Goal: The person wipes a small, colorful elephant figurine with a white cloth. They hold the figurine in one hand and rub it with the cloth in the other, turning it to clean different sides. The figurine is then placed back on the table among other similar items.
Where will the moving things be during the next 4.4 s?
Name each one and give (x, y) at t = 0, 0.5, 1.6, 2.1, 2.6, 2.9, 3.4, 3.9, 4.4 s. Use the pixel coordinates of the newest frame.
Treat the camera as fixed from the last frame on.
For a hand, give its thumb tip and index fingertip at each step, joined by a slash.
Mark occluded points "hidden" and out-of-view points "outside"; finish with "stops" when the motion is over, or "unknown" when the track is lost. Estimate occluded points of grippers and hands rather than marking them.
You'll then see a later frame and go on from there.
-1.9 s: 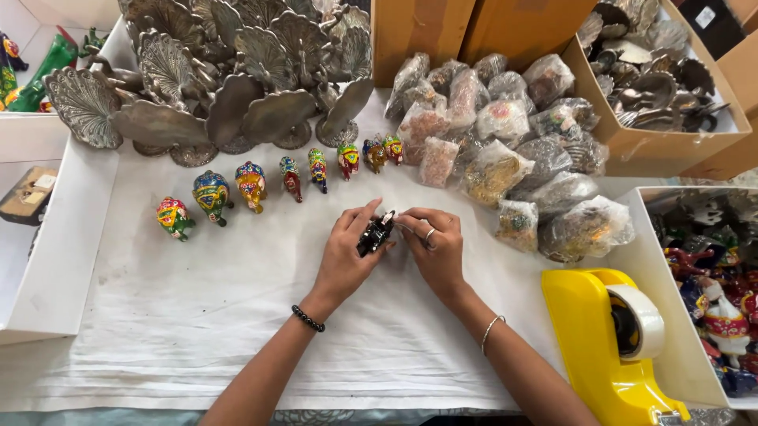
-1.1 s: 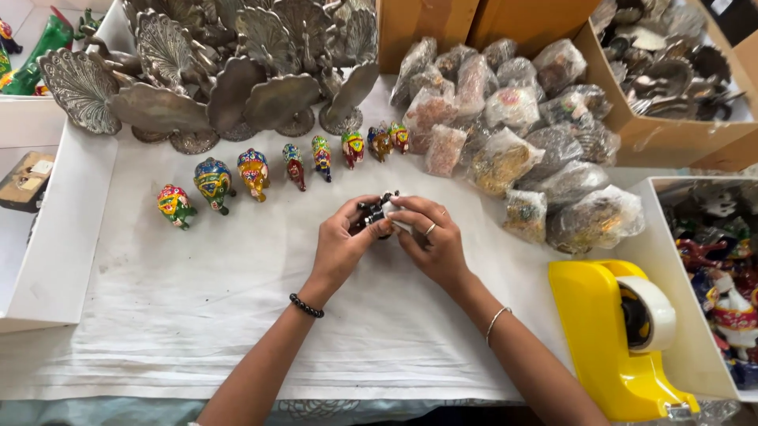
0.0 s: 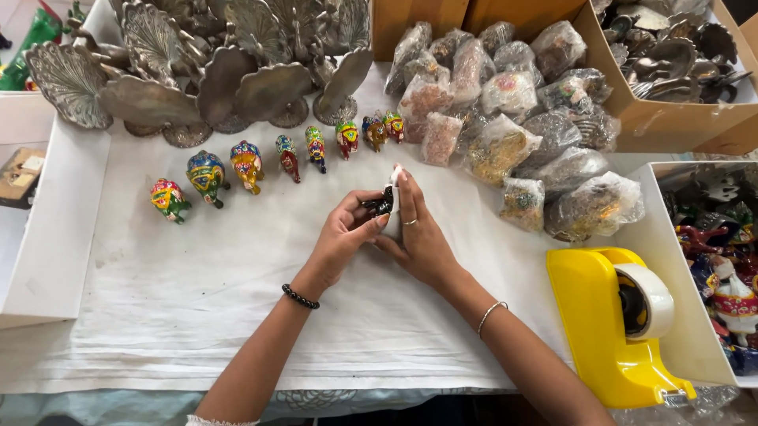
black and orange elephant figurine: (380, 206) (385, 208) (390, 207) (380, 225) (367, 229) (358, 238) (372, 231) (388, 216) (392, 213)
white wiping cloth: (394, 206) (400, 211) (400, 210) (399, 229) (401, 225) (367, 242) (389, 239) (431, 196) (435, 196)
left hand: (382, 219)/(384, 196) (383, 221)/(384, 200) (366, 205)/(377, 195) (376, 207)/(368, 219) (347, 197)/(345, 222) (350, 196)/(345, 220) (386, 218)/(364, 226) (378, 215)/(374, 201) (371, 218)/(379, 189)
right hand: (372, 240)/(400, 174) (377, 230)/(396, 182) (379, 231)/(394, 175) (374, 251)/(380, 217) (386, 232)/(389, 223) (363, 260)/(363, 204) (377, 256)/(374, 222) (416, 192)/(423, 158) (429, 186)/(440, 158)

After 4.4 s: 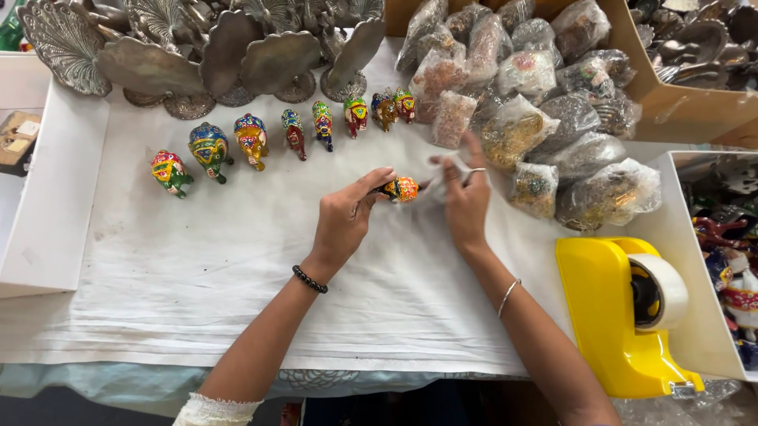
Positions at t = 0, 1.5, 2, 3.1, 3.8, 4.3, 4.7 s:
black and orange elephant figurine: (402, 189) (380, 189) stops
white wiping cloth: (444, 174) (392, 196) stops
left hand: (379, 194)/(388, 164) (380, 190)/(382, 186) stops
right hand: (439, 163)/(451, 135) (396, 209)/(385, 173) stops

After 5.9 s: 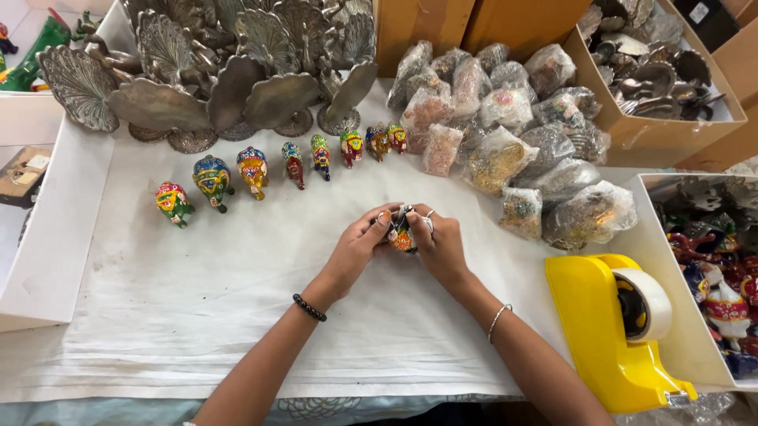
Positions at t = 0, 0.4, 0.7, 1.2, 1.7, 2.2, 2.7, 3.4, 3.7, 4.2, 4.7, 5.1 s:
black and orange elephant figurine: (400, 231) (383, 213) (370, 228) (371, 231) (377, 208) (386, 222) (400, 223) (398, 225) (390, 210) (388, 223) (397, 225) (404, 238)
white wiping cloth: (420, 222) (405, 203) (384, 220) (383, 221) (402, 215) (407, 224) (414, 214) (413, 220) (427, 204) (401, 231) (425, 218) (428, 212)
left hand: (384, 217)/(402, 206) (368, 202)/(389, 197) (365, 206)/(382, 196) (365, 204)/(387, 204) (360, 196)/(385, 201) (369, 206)/(388, 228) (405, 241)/(387, 239) (400, 235)/(397, 206) (374, 207)/(371, 200) (380, 219)/(387, 231) (398, 234)/(380, 239) (413, 259)/(407, 206)
right hand: (409, 213)/(403, 213) (392, 226)/(398, 197) (389, 235)/(368, 210) (394, 231)/(368, 208) (382, 236)/(372, 225) (385, 232)/(394, 199) (431, 199)/(408, 214) (421, 200)/(407, 231) (434, 192)/(422, 179) (377, 247)/(388, 202) (416, 204)/(400, 216) (415, 200)/(406, 223)

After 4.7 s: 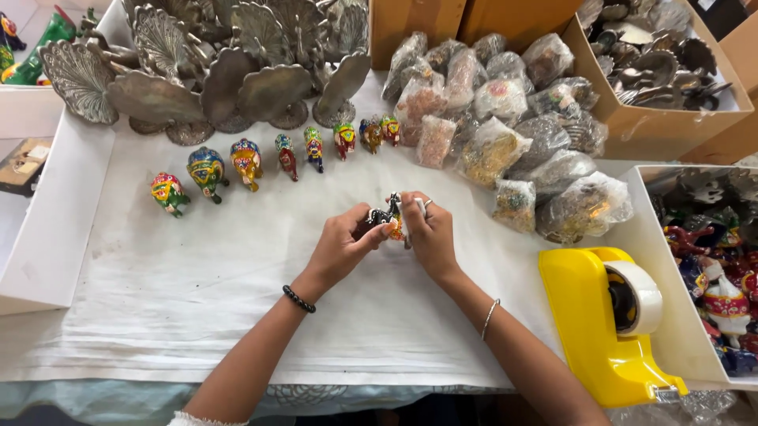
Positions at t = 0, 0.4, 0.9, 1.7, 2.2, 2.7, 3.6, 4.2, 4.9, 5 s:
black and orange elephant figurine: (388, 220) (395, 232) (397, 230) (394, 226) (407, 225) (364, 203) (379, 225) (391, 218) (397, 222) (399, 224)
white wiping cloth: (416, 213) (420, 207) (420, 207) (403, 228) (428, 209) (379, 190) (393, 218) (391, 195) (417, 203) (433, 192)
left hand: (389, 228)/(372, 233) (402, 253)/(395, 200) (400, 248)/(391, 204) (375, 229)/(383, 248) (395, 232)/(392, 209) (371, 207)/(373, 187) (368, 236)/(376, 235) (378, 212)/(372, 194) (387, 219)/(378, 205) (392, 221)/(378, 209)
right hand: (407, 198)/(392, 211) (407, 196)/(398, 218) (411, 193)/(407, 209) (385, 227)/(386, 209) (446, 198)/(412, 216) (377, 221)/(381, 178) (388, 223)/(382, 205) (392, 234)/(389, 193) (410, 207)/(420, 198) (442, 185)/(436, 191)

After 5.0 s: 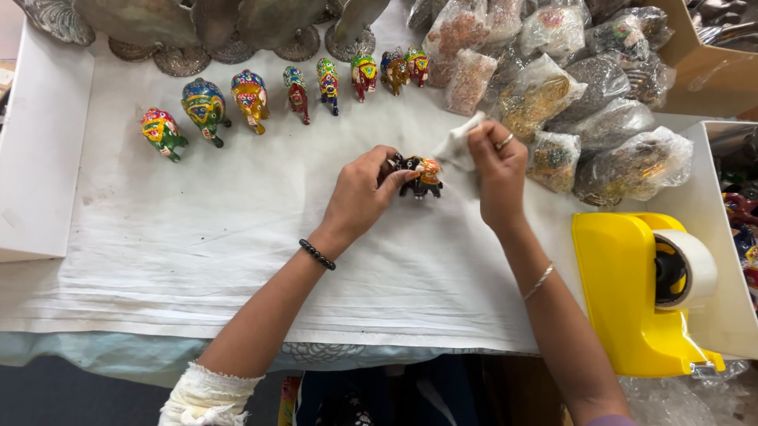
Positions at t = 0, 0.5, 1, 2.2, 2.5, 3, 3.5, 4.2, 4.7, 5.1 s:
black and orange elephant figurine: (419, 176) (414, 190) (408, 177) (413, 194) (426, 176) (405, 185) (416, 184) (407, 195) (419, 179) (416, 188)
white wiping cloth: (461, 142) (415, 163) (422, 159) (433, 199) (427, 204) (426, 183) (440, 176) (423, 200) (456, 171) (430, 160)
left hand: (412, 173)/(396, 159) (413, 172)/(398, 165) (406, 164)/(385, 167) (429, 213)/(421, 177) (427, 197)/(426, 158) (423, 206)/(415, 164) (426, 207)/(423, 151) (410, 193)/(384, 124) (413, 180)/(398, 129) (426, 206)/(400, 126)
right hand: (473, 134)/(464, 140) (419, 159)/(405, 149) (441, 152)/(422, 156) (415, 162)/(405, 159) (449, 141)/(418, 129) (406, 176)/(426, 126) (427, 154)/(436, 124) (390, 215)/(400, 179) (497, 139)/(448, 131) (447, 146)/(428, 144)

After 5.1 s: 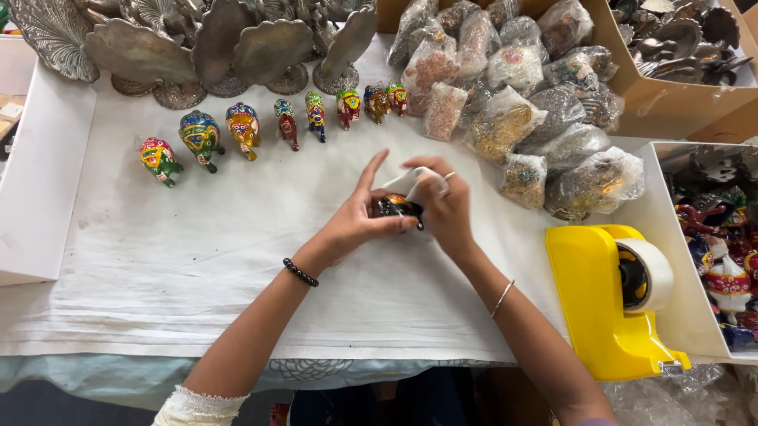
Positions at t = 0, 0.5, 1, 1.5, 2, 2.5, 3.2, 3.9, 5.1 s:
black and orange elephant figurine: (399, 209) (377, 191) (375, 189) (378, 194) (377, 199) (377, 192) (377, 184) (382, 188) (379, 196)
white wiping cloth: (410, 183) (393, 183) (388, 184) (392, 189) (394, 199) (389, 187) (399, 193) (412, 198) (435, 163)
left hand: (408, 226)/(383, 153) (393, 201)/(393, 177) (385, 191)/(392, 171) (374, 176)/(395, 173) (373, 175)/(395, 181) (373, 176)/(391, 162) (378, 182)/(376, 151) (382, 183)/(394, 182) (382, 180)/(375, 178)
right hand: (424, 170)/(408, 169) (404, 193)/(386, 175) (390, 202)/(382, 173) (379, 211)/(378, 172) (392, 206)/(385, 185) (393, 213)/(376, 171) (396, 210)/(389, 168) (389, 206)/(405, 194) (447, 160)/(455, 138)

